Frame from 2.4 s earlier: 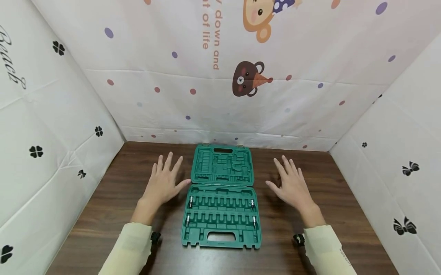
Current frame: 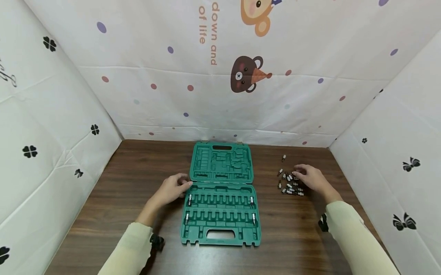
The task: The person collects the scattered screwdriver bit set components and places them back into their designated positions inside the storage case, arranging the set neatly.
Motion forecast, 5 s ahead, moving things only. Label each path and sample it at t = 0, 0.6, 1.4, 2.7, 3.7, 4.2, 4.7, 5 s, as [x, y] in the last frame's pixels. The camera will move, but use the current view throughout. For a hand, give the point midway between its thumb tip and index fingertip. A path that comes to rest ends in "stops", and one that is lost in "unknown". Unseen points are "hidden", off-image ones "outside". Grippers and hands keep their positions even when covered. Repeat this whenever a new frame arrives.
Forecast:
silver bit socket with black tip: hidden [294, 173] [294, 172] [292, 172] [269, 177] [255, 182] [243, 187] [234, 191]
right hand: [296, 171] [296, 174] [298, 173] [295, 170] [271, 176] [257, 181] [243, 185] [234, 190]

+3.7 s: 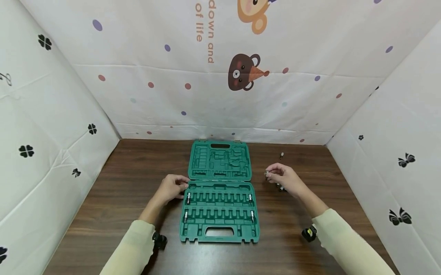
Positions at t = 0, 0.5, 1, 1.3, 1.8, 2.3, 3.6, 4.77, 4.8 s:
silver bit socket with black tip: [267, 175] [254, 180] [241, 185] [232, 189] [222, 189] [214, 190] [197, 195] stops
right hand: [269, 174] [255, 178] [241, 183] [232, 188] [222, 190] [213, 189] [195, 197] stops

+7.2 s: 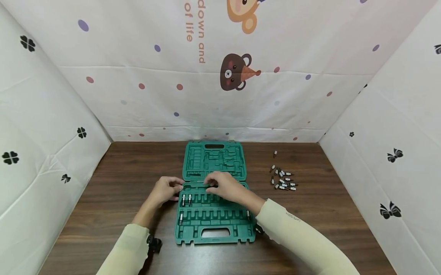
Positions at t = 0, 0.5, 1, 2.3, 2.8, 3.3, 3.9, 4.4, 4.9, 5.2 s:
right hand: [205, 190] [222, 183] [242, 177] [279, 156] [280, 153] [279, 153] stops

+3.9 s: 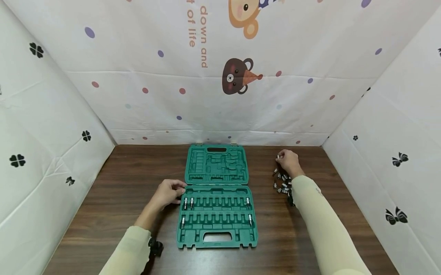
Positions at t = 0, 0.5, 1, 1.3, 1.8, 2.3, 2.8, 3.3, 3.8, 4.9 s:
silver bit socket with black tip: [278, 157] [278, 158] [278, 158] [277, 157] [274, 159] [267, 165] [254, 172] [241, 178] [225, 185] [201, 195]
right hand: [280, 158] [280, 159] [281, 159] [279, 158] [275, 160] [269, 164] [256, 171] [243, 177] [226, 185] [200, 199]

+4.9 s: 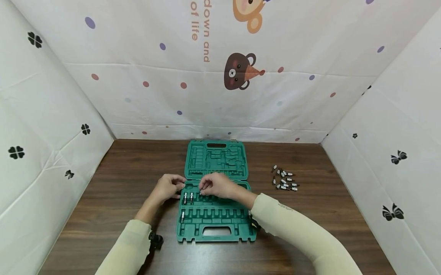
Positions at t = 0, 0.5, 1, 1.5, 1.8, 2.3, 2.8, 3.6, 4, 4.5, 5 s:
right hand: [200, 194] [197, 197] [195, 197] [195, 194] [195, 194] [195, 193] [199, 191] [224, 180] [241, 178] [263, 177] [284, 182]

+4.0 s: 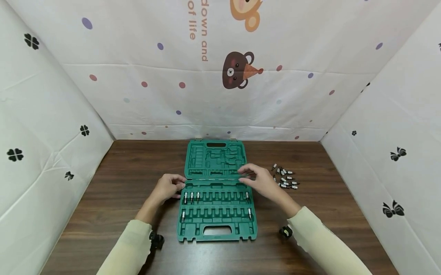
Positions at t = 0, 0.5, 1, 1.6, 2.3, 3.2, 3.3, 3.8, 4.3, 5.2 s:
silver bit socket with black tip: [295, 187] [295, 187] [295, 187] [295, 187] [295, 187] [296, 186] [295, 186] [291, 181] [283, 179] [261, 182]
right hand: [240, 177] [263, 176] [284, 180] [294, 187] [297, 189] [298, 189] [298, 188] [294, 182] [286, 179] [264, 181]

